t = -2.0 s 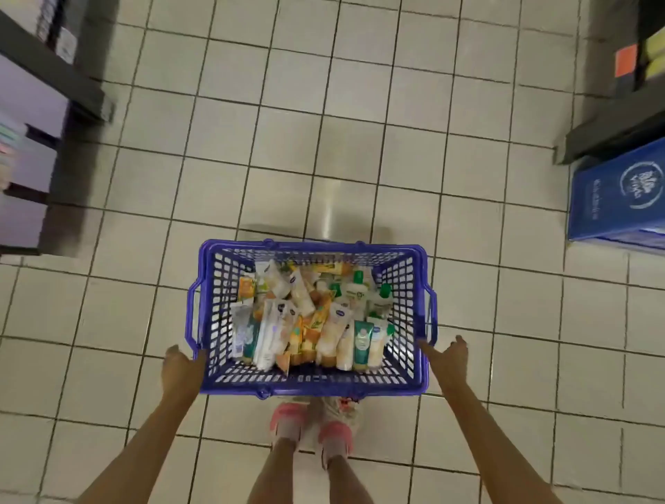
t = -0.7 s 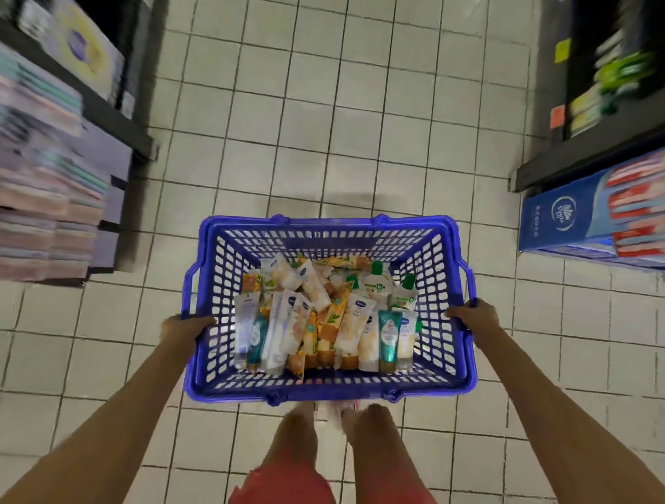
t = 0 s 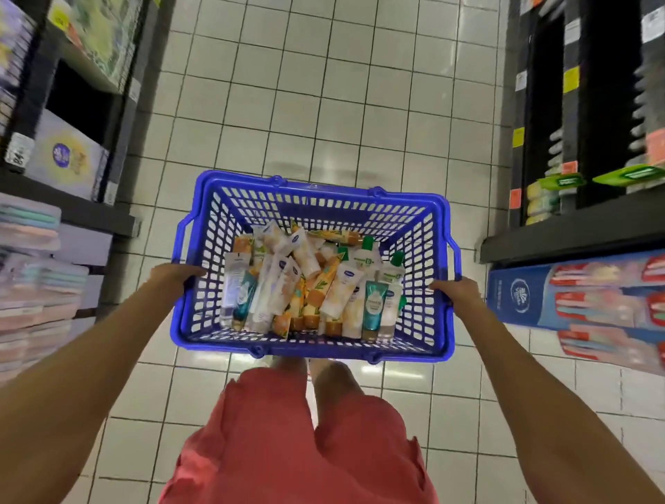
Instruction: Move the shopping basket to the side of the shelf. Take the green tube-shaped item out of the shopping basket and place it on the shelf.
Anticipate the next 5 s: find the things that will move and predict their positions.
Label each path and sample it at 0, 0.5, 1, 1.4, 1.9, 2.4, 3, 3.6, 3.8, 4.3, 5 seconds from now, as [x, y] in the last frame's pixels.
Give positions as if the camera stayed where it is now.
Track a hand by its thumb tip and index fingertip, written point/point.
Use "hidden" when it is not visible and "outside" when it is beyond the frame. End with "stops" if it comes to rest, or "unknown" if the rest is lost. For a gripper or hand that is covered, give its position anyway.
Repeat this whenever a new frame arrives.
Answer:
blue shopping basket with assorted tubes: [315, 268] [356, 140] [389, 23] outside outside outside outside outside outside stops
green hand cream tube: [244, 297] [244, 297] [244, 297] [244, 297] [244, 297] [244, 297] [244, 297] [244, 297] [244, 297] [244, 297] outside
green hand cream tube: [373, 309] [373, 309] [373, 309] [373, 309] [373, 309] [373, 309] [373, 309] [373, 309] [373, 309] [373, 309] outside
left hand: [205, 277]/[194, 275] [255, 129]/[243, 136] [302, 4]/[289, 13] outside outside outside outside outside outside outside outside/[378, 2]
right hand: [428, 285]/[440, 283] [465, 148]/[478, 157] [494, 29]/[502, 42] outside outside outside outside outside outside outside outside

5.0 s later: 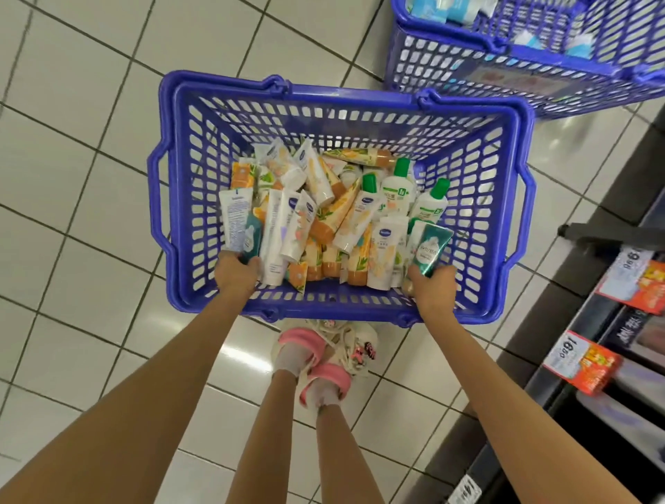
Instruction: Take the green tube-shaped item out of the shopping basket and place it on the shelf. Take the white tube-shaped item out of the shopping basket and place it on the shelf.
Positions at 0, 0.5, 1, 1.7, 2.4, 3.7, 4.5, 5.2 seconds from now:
green hand cream tube: [250, 238] [258, 244] [611, 200] hidden hidden outside hidden hidden
green hand cream tube: [427, 253] [444, 253] outside hidden hidden outside hidden hidden
left hand: [253, 258]/[240, 258] [263, 266]/[243, 255] [488, 240]/[487, 217] unknown
right hand: [412, 266]/[430, 269] [417, 259]/[433, 245] [650, 318]/[636, 293] unknown

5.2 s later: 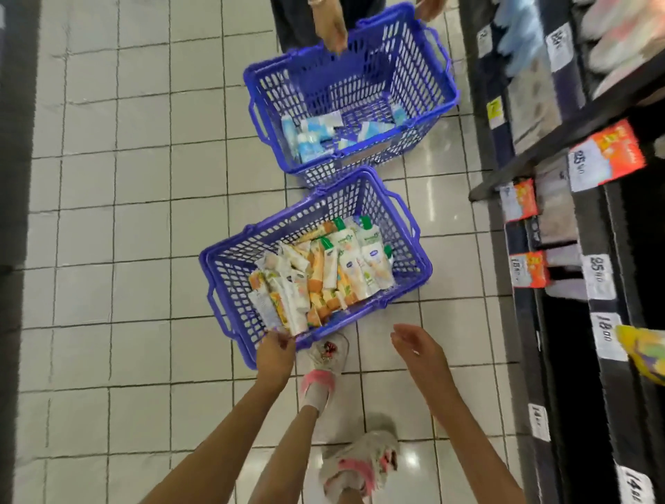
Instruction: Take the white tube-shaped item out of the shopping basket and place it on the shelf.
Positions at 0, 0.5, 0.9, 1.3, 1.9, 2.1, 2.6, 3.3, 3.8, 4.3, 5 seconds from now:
white and peach Vaseline tube: [354, 275] [354, 275] [355, 271] [363, 265] [423, 189] [461, 174] [537, 186] [578, 161] [586, 151] [612, 164] outside
white and peach Vaseline tube: [378, 266] [378, 266] [379, 258] [378, 259] [451, 205] [481, 195] [551, 227] outside outside outside outside
left hand: [290, 341]/[288, 341] [348, 291]/[345, 291] [363, 280]/[349, 279] [370, 276]/[355, 264] [430, 200]/[427, 183] [458, 190]/[463, 181] [532, 199]/[544, 197] [570, 176]/[581, 169] [578, 166]/[590, 154] [602, 177]/[621, 164] [585, 191]/[604, 185]
right hand: [393, 338]/[390, 330] [382, 286]/[386, 278] [377, 275]/[393, 259] [368, 268]/[386, 260] [438, 217]/[440, 202] [462, 205]/[472, 191] [530, 229]/[543, 221] [655, 167]/outside [654, 153]/outside [651, 187]/outside [660, 190]/outside

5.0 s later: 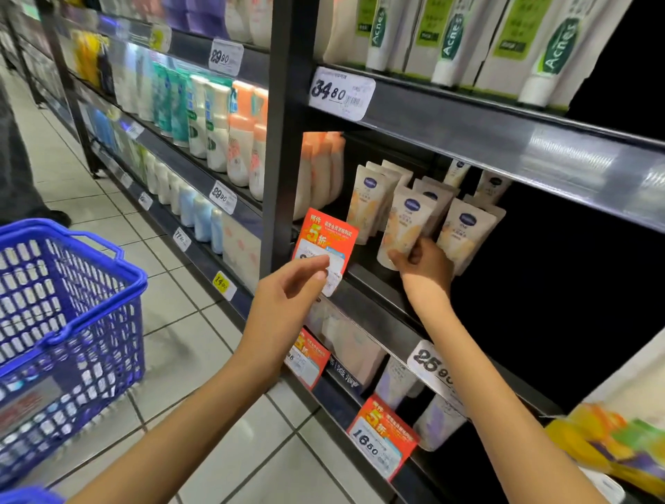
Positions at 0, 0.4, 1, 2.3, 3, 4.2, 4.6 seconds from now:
white and peach Vaseline tube: hidden hidden hidden hidden [318, 278] [360, 252] [364, 257]
white and peach Vaseline tube: outside outside outside outside [376, 344] [443, 242] [442, 248]
left hand: [324, 272]/[335, 254] [310, 285]/[319, 267] outside unknown
right hand: [391, 250]/[402, 238] [386, 254]/[398, 242] outside outside [350, 362]/[331, 337] [421, 274]/[440, 263] [396, 284]/[421, 262]

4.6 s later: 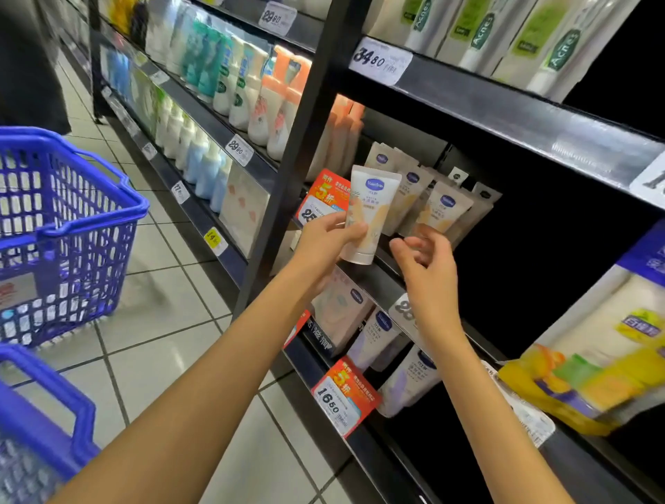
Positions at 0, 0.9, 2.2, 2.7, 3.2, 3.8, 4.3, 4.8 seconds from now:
white and peach Vaseline tube: [368, 213] [376, 185] hidden hidden hidden hidden [373, 175] [373, 175]
white and peach Vaseline tube: hidden hidden hidden hidden hidden hidden [196, 271] [298, 221]
white and peach Vaseline tube: hidden hidden outside outside outside outside [294, 312] [399, 209]
left hand: [365, 227]/[367, 216] [320, 222]/[325, 209] unknown
right hand: [393, 236]/[418, 223] [362, 208]/[373, 205] outside outside outside outside [275, 340]/[258, 317] [387, 220]/[400, 226]

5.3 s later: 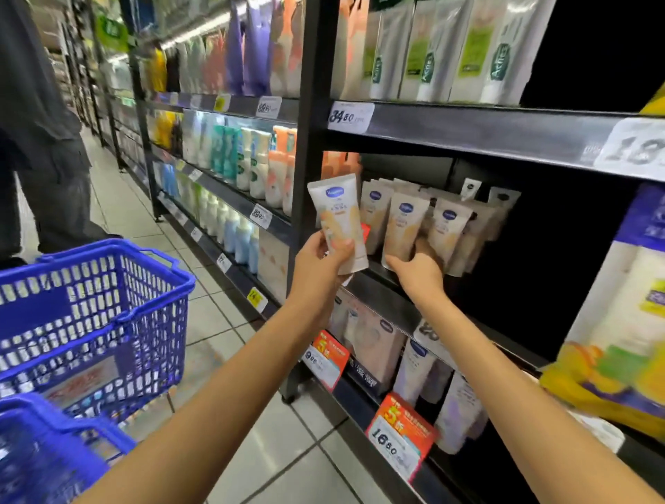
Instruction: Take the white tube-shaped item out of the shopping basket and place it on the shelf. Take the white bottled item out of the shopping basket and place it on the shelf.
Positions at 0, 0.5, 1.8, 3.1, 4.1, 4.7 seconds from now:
white and peach Vaseline tube: [340, 223] [355, 253] [434, 242] hidden hidden hidden
left hand: [353, 245]/[349, 233] [358, 271]/[366, 246] [344, 295]/[360, 280] outside outside [514, 502]/[534, 486]
right hand: [388, 251]/[400, 247] [380, 260]/[379, 247] [418, 258]/[432, 248] outside outside outside

